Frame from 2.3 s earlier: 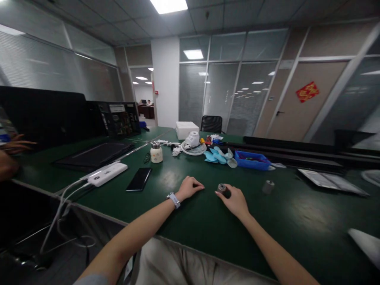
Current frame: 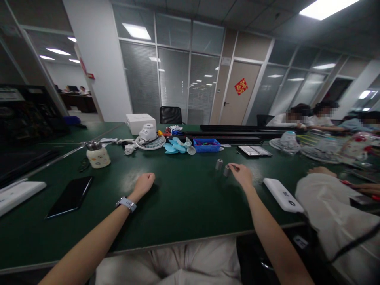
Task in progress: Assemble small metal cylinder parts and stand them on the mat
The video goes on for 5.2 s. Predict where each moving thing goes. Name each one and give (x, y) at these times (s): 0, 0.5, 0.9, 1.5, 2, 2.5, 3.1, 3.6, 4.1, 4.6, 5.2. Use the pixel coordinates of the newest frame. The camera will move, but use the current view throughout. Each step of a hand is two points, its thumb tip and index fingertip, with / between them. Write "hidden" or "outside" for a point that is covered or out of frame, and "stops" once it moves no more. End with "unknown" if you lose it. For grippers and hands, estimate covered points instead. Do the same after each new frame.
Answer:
small gray metal cylinder: (226, 171) (226, 171) (226, 171) (226, 171) (226, 171) (226, 171) (226, 171) (226, 171) (226, 172) (226, 172) (185, 174)
small gray metal cylinder: (218, 165) (220, 164) (213, 163) (177, 175) (175, 178) (210, 163) (216, 163) stops
tiny dark metal pin: hidden hidden hidden hidden (164, 176) (160, 179) (156, 184) (216, 156) stops
left hand: (153, 176)/(151, 183) (153, 177)/(151, 184) (158, 175)/(160, 182) (177, 171)/(179, 168) (163, 176)/(164, 171) (164, 179)/(165, 171) (145, 163)/(154, 168) (150, 164)/(156, 171) (152, 165)/(157, 173) (155, 167)/(159, 174) (173, 175)/(173, 169)
right hand: (231, 165)/(230, 165) (217, 164)/(218, 159) (211, 161)/(212, 156) (174, 179)/(173, 166) (170, 183)/(170, 171) (209, 164)/(210, 160) (156, 184)/(159, 178) (217, 154)/(217, 156) (219, 156)/(219, 157) (223, 167)/(229, 160) (181, 180)/(180, 173)

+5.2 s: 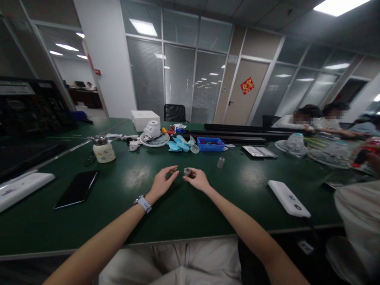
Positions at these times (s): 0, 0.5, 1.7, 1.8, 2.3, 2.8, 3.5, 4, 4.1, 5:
small gray metal cylinder: (189, 173) (177, 177) (236, 170) stops
small gray metal cylinder: (221, 163) (221, 163) (221, 163) (221, 163) (221, 163) (221, 163) (211, 163) (177, 175) (177, 176) (208, 166)
tiny dark metal pin: hidden hidden hidden (164, 177) (238, 164) (237, 165) hidden hidden hidden hidden
left hand: (177, 173)/(178, 167) (174, 169)/(174, 163) (152, 162)/(155, 166) (154, 162)/(156, 166) (157, 163)/(159, 168) (158, 164)/(160, 168) (167, 169)/(166, 171) (176, 170)/(179, 171) (176, 169)/(179, 170) (169, 177)/(169, 176)
right hand: (185, 178)/(184, 171) (172, 181)/(172, 174) (167, 178)/(168, 173) (164, 177)/(166, 176) (241, 162)/(241, 162) (239, 165)/(240, 165) (208, 163)/(209, 160) (172, 179)/(173, 162) (172, 179)/(173, 162) (218, 161)/(219, 158)

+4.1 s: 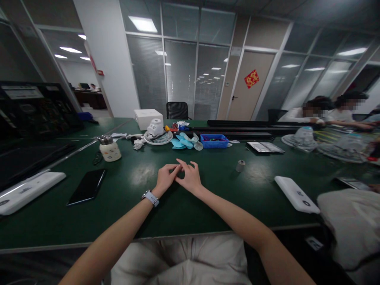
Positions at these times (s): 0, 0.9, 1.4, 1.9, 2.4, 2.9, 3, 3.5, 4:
small gray metal cylinder: (240, 166) (240, 166) (240, 166) (240, 166) (240, 166) (240, 166) (240, 166) (227, 165) (216, 165)
small gray metal cylinder: (180, 173) (213, 162) (227, 158) stops
tiny dark metal pin: hidden hidden hidden (182, 167) (227, 151) (226, 152) (226, 152) (227, 153) hidden
left hand: (180, 166)/(183, 167) (174, 174)/(173, 173) (153, 159)/(161, 163) (156, 159)/(163, 165) (160, 160)/(166, 167) (163, 161)/(167, 169) (163, 161)/(168, 170) (164, 162)/(168, 170) (170, 165)/(172, 170)
right hand: (176, 176)/(177, 160) (222, 157)/(223, 155) (172, 175)/(174, 168) (188, 167)/(182, 166) (231, 153)/(227, 150) (230, 152)/(225, 152) (230, 152)/(225, 153) (232, 157)/(236, 150) (213, 168)/(217, 157)

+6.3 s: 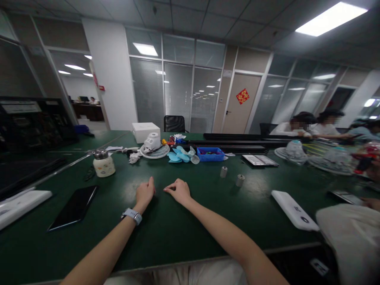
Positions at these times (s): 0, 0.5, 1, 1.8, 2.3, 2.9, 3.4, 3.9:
small gray metal cylinder: (224, 172) (224, 172) (224, 172) (210, 174) (182, 187) (183, 188) (206, 180) (225, 174)
tiny dark metal pin: (164, 190) (240, 173) (240, 174) hidden hidden hidden hidden hidden
left hand: (153, 178)/(154, 193) (155, 179)/(156, 193) (156, 179)/(156, 193) (170, 181)/(169, 183) (181, 183)/(179, 181) (168, 192)/(166, 189) (168, 192)/(167, 189) (165, 184)/(165, 183)
right hand: (165, 189)/(167, 188) (244, 173)/(243, 173) (243, 174)/(241, 175) (206, 177)/(208, 170) (176, 192)/(180, 176) (176, 194)/(179, 181) (214, 176)/(216, 170) (179, 190)/(180, 180)

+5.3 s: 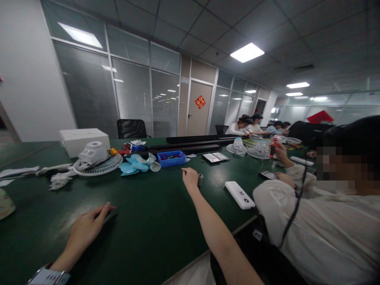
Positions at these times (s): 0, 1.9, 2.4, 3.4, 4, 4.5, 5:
small gray metal cylinder: (200, 180) (195, 185) (139, 204) (157, 196) (186, 177) (198, 182) (198, 182)
tiny dark metal pin: hidden hidden hidden (121, 211) (117, 214) (114, 214) (198, 174)
right hand: (185, 170)/(182, 169) (192, 188)/(192, 182) (130, 213)/(133, 193) (152, 206)/(153, 190) (179, 178)/(182, 168) (116, 213)/(121, 209) (199, 172)/(199, 172)

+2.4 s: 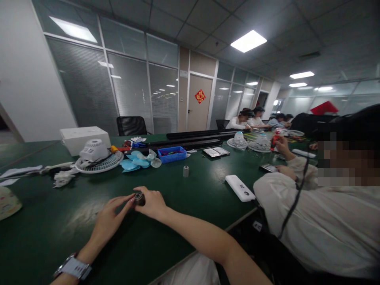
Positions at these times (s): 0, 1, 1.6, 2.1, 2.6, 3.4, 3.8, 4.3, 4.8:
small gray metal cylinder: (140, 199) (158, 191) (186, 172) (198, 176) stops
small gray metal cylinder: (186, 172) (186, 172) (186, 172) (186, 172) (186, 172) (165, 182) (152, 188) (135, 201) (143, 200)
tiny dark metal pin: hidden (124, 206) (120, 209) (117, 209) (198, 169) hidden hidden hidden hidden
left hand: (133, 202)/(133, 197) (121, 208)/(121, 205) (111, 199)/(114, 198) (101, 200)/(108, 205) (105, 200)/(111, 203) (107, 200)/(112, 204) (129, 198)/(131, 192) (128, 194)/(129, 192) (124, 209)/(126, 206)
right hand: (131, 208)/(134, 189) (153, 200)/(154, 185) (178, 173)/(181, 163) (118, 208)/(123, 205) (199, 167)/(200, 167) (181, 174)/(185, 162) (150, 193)/(152, 179) (132, 208)/(134, 187) (140, 204)/(141, 193)

